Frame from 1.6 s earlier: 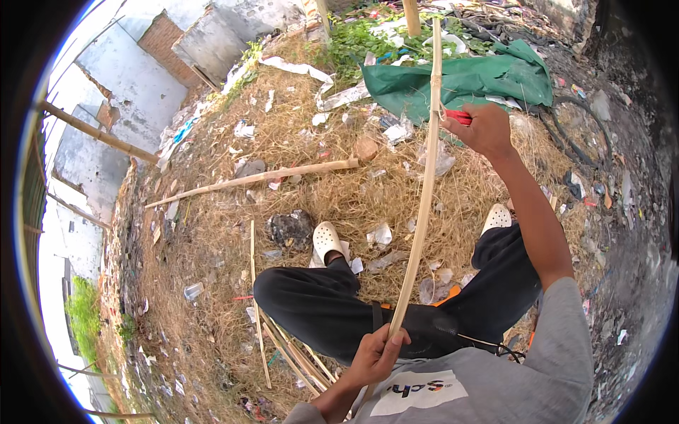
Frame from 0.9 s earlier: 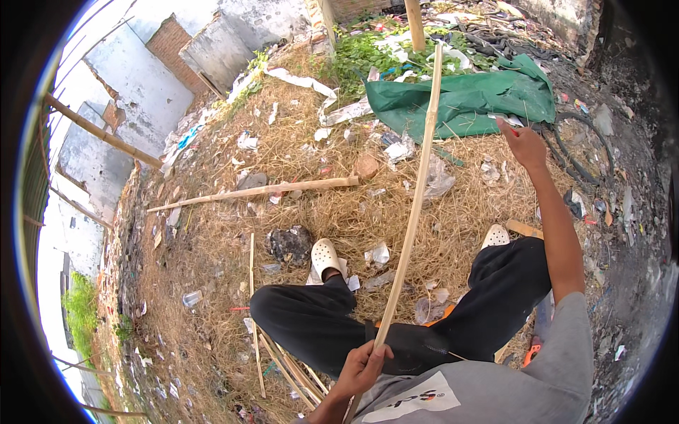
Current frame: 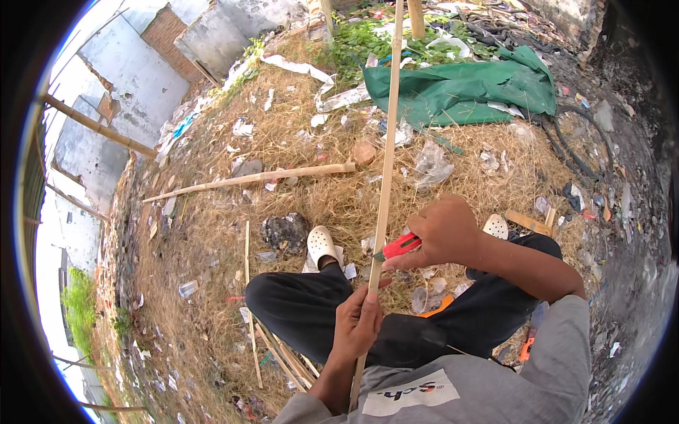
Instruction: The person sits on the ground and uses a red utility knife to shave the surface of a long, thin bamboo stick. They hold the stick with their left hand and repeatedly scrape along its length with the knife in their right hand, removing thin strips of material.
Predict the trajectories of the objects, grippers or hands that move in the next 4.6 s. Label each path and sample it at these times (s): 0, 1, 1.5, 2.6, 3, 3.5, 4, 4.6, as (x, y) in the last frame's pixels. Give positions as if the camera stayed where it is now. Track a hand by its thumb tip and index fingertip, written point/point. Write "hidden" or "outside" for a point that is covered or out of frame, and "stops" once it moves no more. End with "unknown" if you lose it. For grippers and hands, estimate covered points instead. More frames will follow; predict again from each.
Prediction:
long thin bamboo strip: (386, 191) (383, 201) (414, 211) (381, 211) (382, 213) (381, 212) (387, 213) (381, 211)
red utility knife: (403, 245) (403, 235) (427, 156) (396, 260) (396, 261) (400, 255) (407, 230) (399, 249)
left hand: (371, 290)/(388, 279) (367, 288)/(376, 268) (388, 313)/(401, 299) (383, 281)/(389, 272) (381, 289)/(396, 282) (383, 285)/(403, 282) (388, 294)/(404, 290) (387, 290)/(401, 285)
right hand: (393, 270)/(433, 238) (392, 258)/(432, 231) (410, 169)/(413, 189) (388, 278)/(427, 244) (389, 274)/(428, 244) (394, 279)/(432, 246) (394, 253)/(437, 227) (388, 267)/(429, 241)

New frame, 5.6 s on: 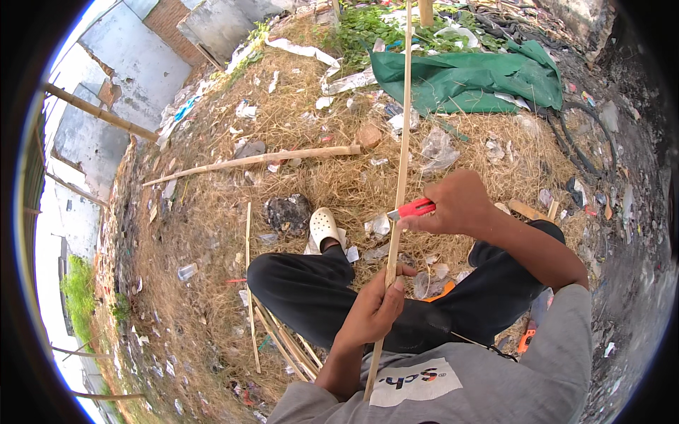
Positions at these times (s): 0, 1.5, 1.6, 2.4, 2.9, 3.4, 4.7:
long thin bamboo strip: (401, 191) (439, 208) (436, 206) (396, 189) (394, 188) (401, 190) (385, 187)
red utility knife: (417, 209) (489, 93) (508, 92) (420, 232) (423, 194) (431, 163) (416, 234)
left hand: (401, 279)/(412, 274) (410, 304)/(421, 295) (408, 302)/(420, 294) (416, 259)/(414, 265) (417, 262)/(401, 277) (414, 278)/(395, 285) (409, 259)/(395, 273)
right hand: (403, 230)/(443, 207) (471, 85)/(498, 114) (487, 76)/(509, 109) (410, 257)/(446, 225) (409, 213)/(446, 190) (414, 178)/(449, 164) (406, 256)/(438, 226)

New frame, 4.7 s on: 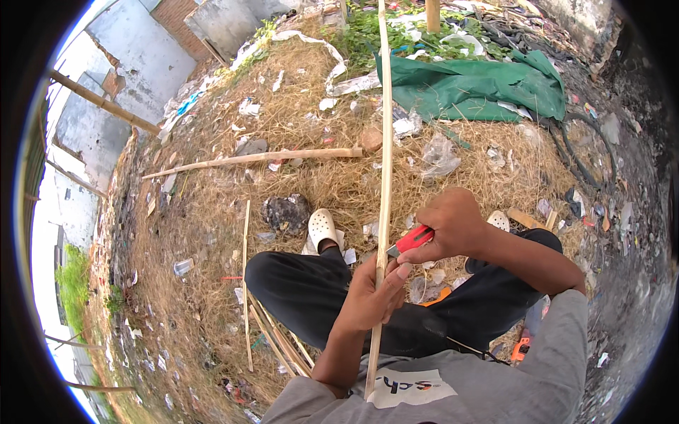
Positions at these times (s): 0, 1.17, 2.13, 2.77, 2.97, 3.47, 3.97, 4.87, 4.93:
long thin bamboo strip: (386, 191) (428, 195) (404, 107) (424, 152) (412, 181) (413, 193) (414, 195) (398, 198) (400, 201)
red utility knife: (415, 238) (498, 109) (428, 92) (472, 129) (445, 164) (435, 194) (431, 207) (411, 218) (418, 193)
left hand: (408, 263)/(393, 276) (412, 292)/(389, 297) (376, 184)/(376, 168) (379, 227)/(410, 246) (396, 225)/(419, 220) (401, 239)/(416, 225) (403, 254)/(416, 239) (385, 276)/(397, 261) (387, 279)/(399, 265)
right hand: (405, 260)/(437, 231) (478, 109)/(489, 121) (403, 103)/(406, 115) (437, 132)/(431, 148) (420, 173)/(422, 181) (420, 211)/(451, 195) (416, 216)/(453, 205) (397, 228)/(430, 214) (402, 209)/(437, 199)

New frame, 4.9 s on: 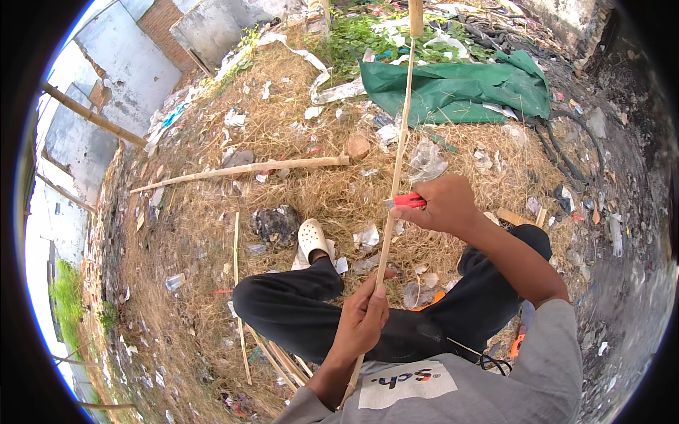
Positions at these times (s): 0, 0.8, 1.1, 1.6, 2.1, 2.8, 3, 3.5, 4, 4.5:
long thin bamboo strip: (392, 209) (388, 236) (379, 215) (383, 211) (382, 214) (398, 228) (381, 220) (386, 216) (378, 217) (389, 214)
red utility knife: (410, 200) (495, 113) (423, 202) (399, 232) (398, 229) (470, 122) (408, 221) (396, 252) (402, 226) (403, 240)
left hand: (382, 288)/(393, 273) (370, 316)/(386, 308) (366, 275)/(382, 261) (372, 278)/(379, 257) (376, 283)/(372, 258) (374, 310)/(387, 293) (366, 290)/(382, 272) (376, 287)/(374, 263) (372, 288)/(367, 264) (375, 293)/(371, 268)
right hand: (394, 217)/(428, 206) (476, 98)/(495, 126) (408, 214)/(441, 205) (387, 252)/(423, 230) (386, 243)/(424, 222) (443, 119)/(468, 140) (396, 232)/(431, 215) (386, 265)/(426, 240) (387, 250)/(427, 230) (391, 247)/(427, 228)

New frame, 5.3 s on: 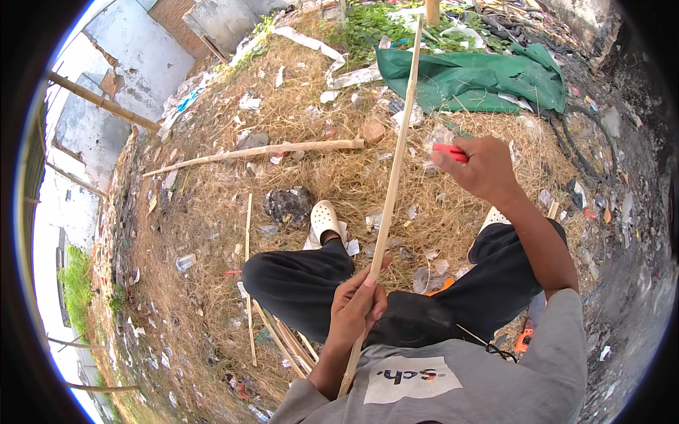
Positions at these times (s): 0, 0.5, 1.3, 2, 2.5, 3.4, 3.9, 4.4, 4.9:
long thin bamboo strip: (389, 201) (402, 188) (407, 192) (413, 204) (422, 208) (392, 196) (401, 194) (402, 193) (406, 200)
red utility knife: (452, 154) (414, 222) (422, 205) (445, 144) (463, 128) (413, 222) (425, 192) (414, 226) (429, 189)
left hand: (374, 276)/(387, 257) (380, 264)/(393, 242) (390, 274)/(387, 252) (390, 279)/(390, 253) (391, 304)/(392, 278) (376, 253)/(392, 243) (377, 243)/(390, 259) (377, 254)/(388, 271) (381, 265)/(392, 287)
right hand: (436, 160)/(463, 164) (401, 238)/(441, 217) (407, 226)/(447, 210) (421, 166)/(458, 163) (444, 134)/(472, 135) (401, 241)/(437, 223) (406, 217)/(441, 200) (401, 237)/(436, 216) (415, 196)/(448, 186)

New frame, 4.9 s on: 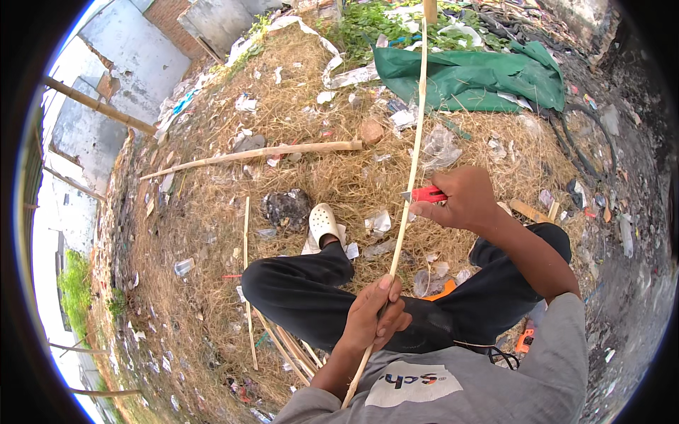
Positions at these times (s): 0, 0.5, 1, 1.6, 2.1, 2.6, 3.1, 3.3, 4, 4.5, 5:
long thin bamboo strip: (406, 209) (457, 234) (387, 206) (394, 198) (423, 211) (388, 233) (387, 200) (398, 199) (409, 209) (420, 221) (369, 207)
red utility knife: (429, 195) (526, 94) (408, 235) (424, 186) (464, 133) (530, 101) (407, 235) (422, 204) (440, 160) (461, 131) (436, 166)
left hand: (381, 275)/(393, 297) (393, 326)/(401, 346) (370, 267)/(388, 277) (380, 269)/(394, 280) (393, 301)/(404, 312) (367, 321)/(380, 330) (374, 266)/(389, 277) (380, 270)/(395, 280) (390, 290)/(400, 301) (391, 316)/(400, 325) (359, 278)/(376, 268)
right hand: (415, 203)/(448, 192) (501, 78)/(519, 110) (397, 256)/(431, 232) (409, 199)/(444, 187) (445, 133)/(468, 136) (505, 86)/(521, 117) (393, 254)/(427, 232) (400, 230)/(433, 214) (421, 176)/(455, 169) (444, 132)/(470, 135) (421, 173)/(452, 173)

